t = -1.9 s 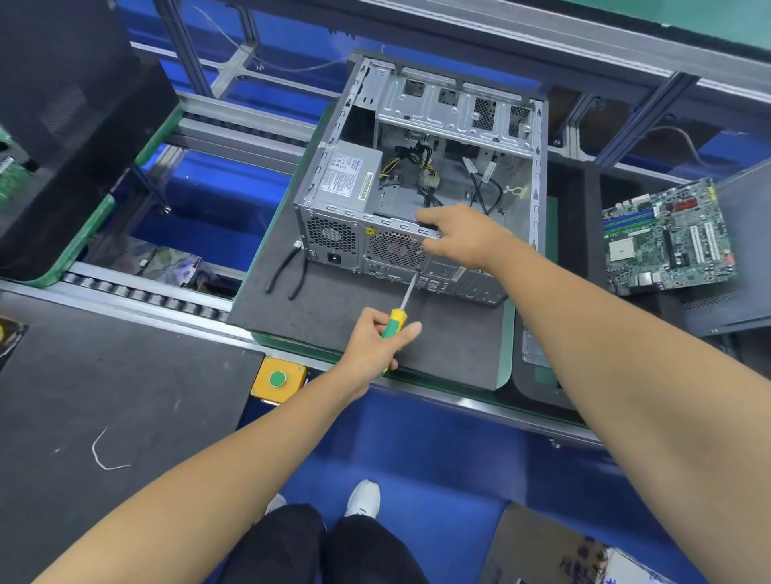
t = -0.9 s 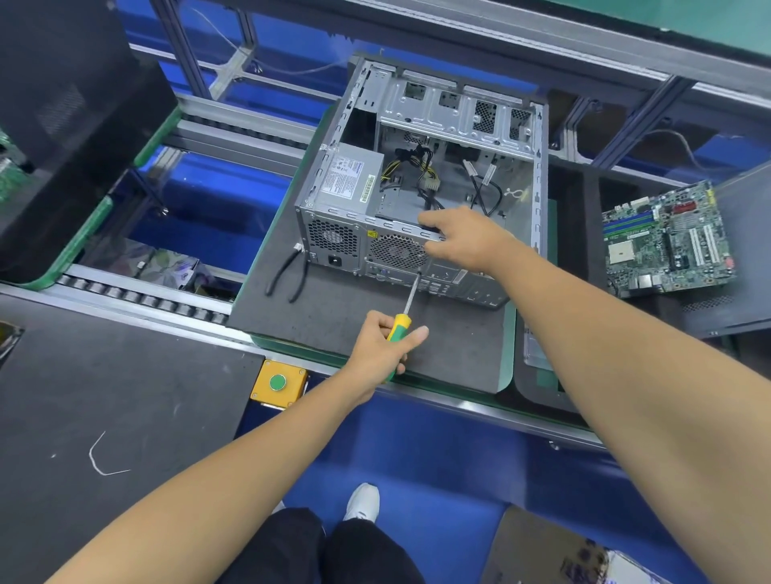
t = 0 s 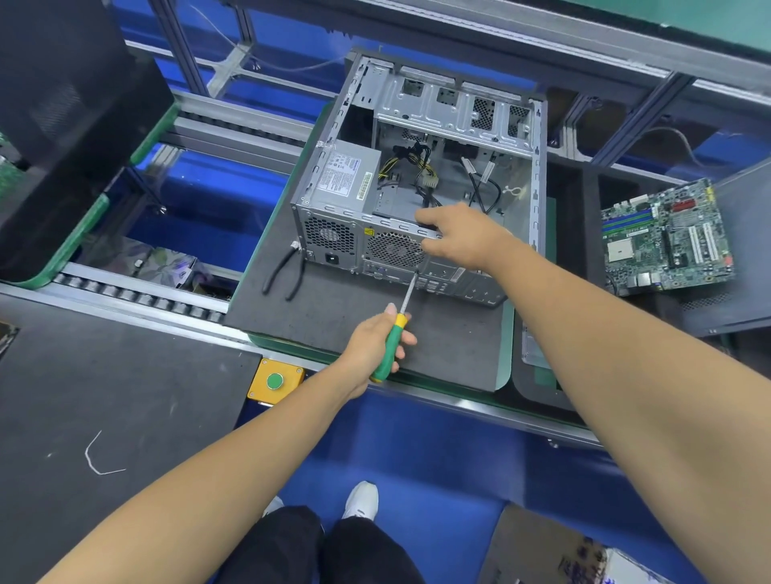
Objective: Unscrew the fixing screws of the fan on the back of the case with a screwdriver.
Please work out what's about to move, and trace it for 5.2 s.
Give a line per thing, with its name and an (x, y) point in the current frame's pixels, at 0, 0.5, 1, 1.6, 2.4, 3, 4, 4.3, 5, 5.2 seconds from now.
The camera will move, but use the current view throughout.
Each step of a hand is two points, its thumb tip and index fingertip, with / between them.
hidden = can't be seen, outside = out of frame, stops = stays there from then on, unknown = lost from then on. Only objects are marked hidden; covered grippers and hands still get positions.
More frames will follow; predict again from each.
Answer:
green and yellow screwdriver: (398, 328) (401, 329) (404, 329) (402, 331) (396, 330) (430, 229) hidden hidden (348, 304) (347, 296)
left hand: (395, 305)/(408, 324) (396, 305)/(417, 320) (402, 304)/(418, 317) (412, 294)/(415, 302) (412, 278)/(417, 283) (448, 220)/(443, 224) (417, 157)/(402, 196) (341, 244)/(348, 276) (358, 294)/(348, 312) (349, 291)/(344, 311)
right hand: (428, 245)/(438, 237) (427, 244)/(437, 238) (427, 243)/(440, 237) (426, 243)/(441, 236) (423, 239)/(441, 237) (460, 202)/(461, 212) (432, 211)/(436, 223) (421, 210)/(435, 225) (415, 237)/(442, 233) (415, 238)/(443, 232)

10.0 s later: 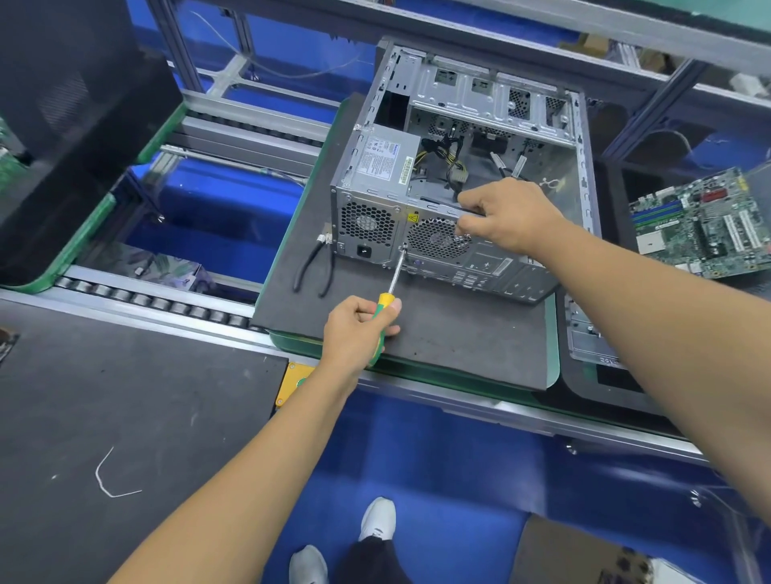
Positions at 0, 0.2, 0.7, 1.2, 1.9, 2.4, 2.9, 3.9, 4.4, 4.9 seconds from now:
left hand: (396, 300)/(381, 315) (388, 292)/(396, 316) (388, 295)/(375, 314) (386, 303)/(366, 305) (386, 304)/(380, 322) (388, 297)/(393, 323) (380, 293)/(387, 312) (380, 288)/(391, 303) (406, 285)/(401, 288) (398, 267)/(400, 268)

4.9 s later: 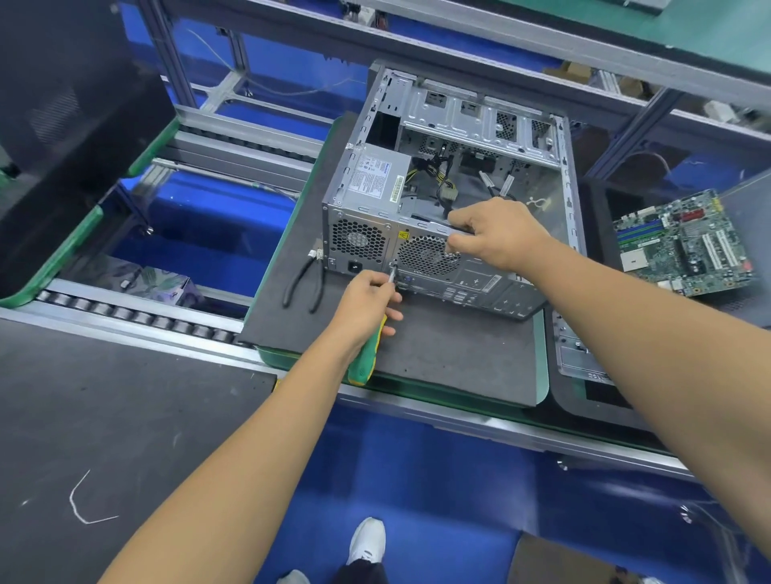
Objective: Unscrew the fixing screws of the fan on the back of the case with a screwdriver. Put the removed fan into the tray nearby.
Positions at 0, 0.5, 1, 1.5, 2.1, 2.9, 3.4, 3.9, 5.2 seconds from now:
green and yellow screwdriver: (377, 325) (384, 329) (395, 326) (391, 327) (372, 348) (410, 297) stops
black case fan: (428, 246) (428, 246) (428, 247) (429, 247) (429, 251) (455, 223) (462, 222) (478, 210) (623, 302)
CPU cooler with finned heatsink: hidden hidden hidden hidden hidden (691, 329) (691, 329) (691, 329) (669, 355)
left hand: (389, 283)/(391, 284) (393, 265)/(390, 277) (395, 267)/(398, 276) (394, 274)/(390, 275) (383, 296)/(386, 292) (382, 286)/(337, 280) (381, 209)/(367, 195) (484, 185)/(472, 177) (659, 288)/(642, 280)
right hand: (451, 241)/(482, 235) (451, 241)/(481, 235) (450, 242)/(480, 234) (453, 224)/(477, 242) (460, 229)/(476, 231) (487, 196)/(500, 207) (497, 184)/(511, 196) (520, 171)/(529, 170) (671, 376)/(679, 333)

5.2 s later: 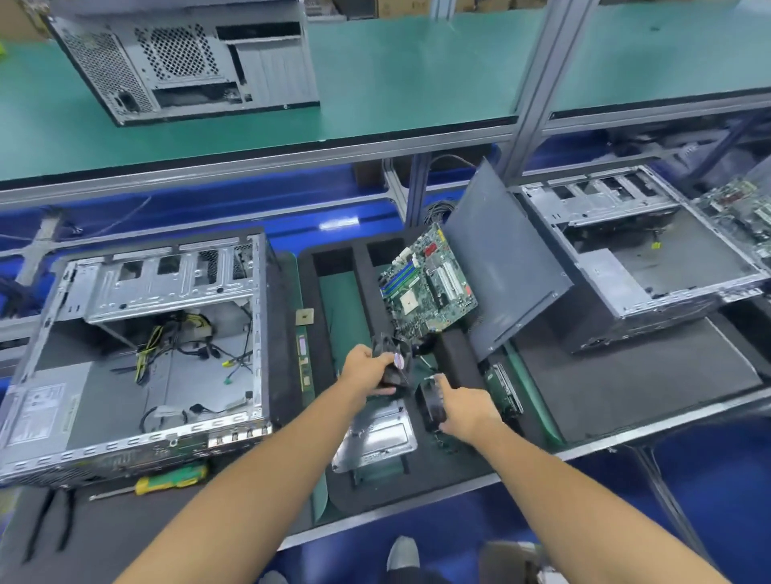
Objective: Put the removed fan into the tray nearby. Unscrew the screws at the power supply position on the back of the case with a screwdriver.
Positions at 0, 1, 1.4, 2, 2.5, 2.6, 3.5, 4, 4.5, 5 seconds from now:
black case fan: (392, 364) (409, 356) (426, 376) stops
CPU cooler with finned heatsink: (432, 403) (448, 429) hidden hidden hidden hidden (441, 422) stops
left hand: (392, 355)/(372, 359) (407, 358)/(397, 359) (249, 408)/(232, 386) (130, 473)/(129, 481) (120, 474)/(125, 484) (119, 474)/(123, 486) (140, 405)/(142, 398) (228, 380)/(231, 363) (222, 381)/(220, 371) (93, 400)/(97, 391)
right hand: (441, 420)/(441, 373) (431, 385)/(438, 388) (241, 373)/(249, 368) (123, 453)/(146, 435) (118, 455)/(156, 431) (127, 450)/(155, 433) (200, 363)/(174, 366) (278, 350)/(251, 342) (374, 387)/(356, 398) (259, 349)/(252, 353)

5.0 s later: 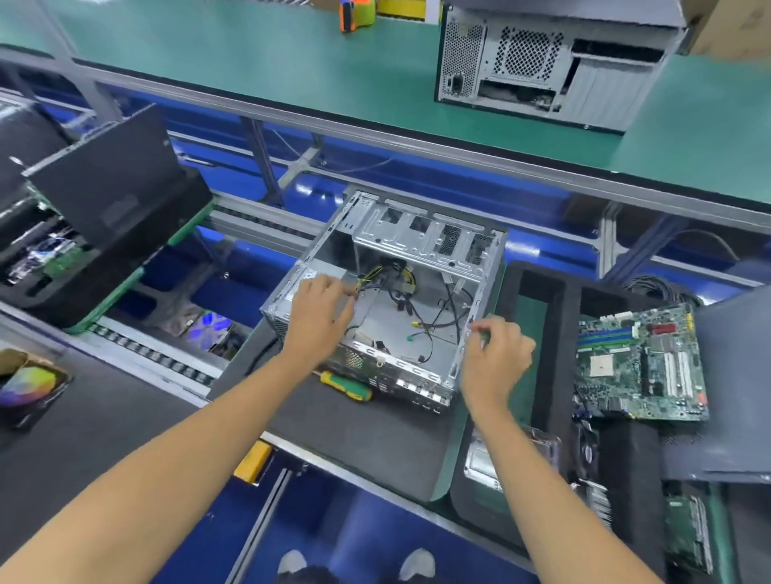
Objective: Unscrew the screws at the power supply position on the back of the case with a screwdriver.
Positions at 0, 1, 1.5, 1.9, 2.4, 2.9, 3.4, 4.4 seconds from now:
green and yellow screwdriver: (331, 379) (323, 375) (274, 390) (265, 386) stops
left hand: (349, 300)/(351, 295) (342, 371)/(328, 387) (291, 382)/(286, 379) (287, 380)/(287, 348) (284, 374)/(285, 344) (288, 373)/(291, 360) (283, 370)/(290, 376) (283, 363)/(288, 377)
right hand: (477, 333)/(468, 332) (353, 354)/(358, 340) (338, 352)/(346, 314) (334, 344)/(311, 300) stops

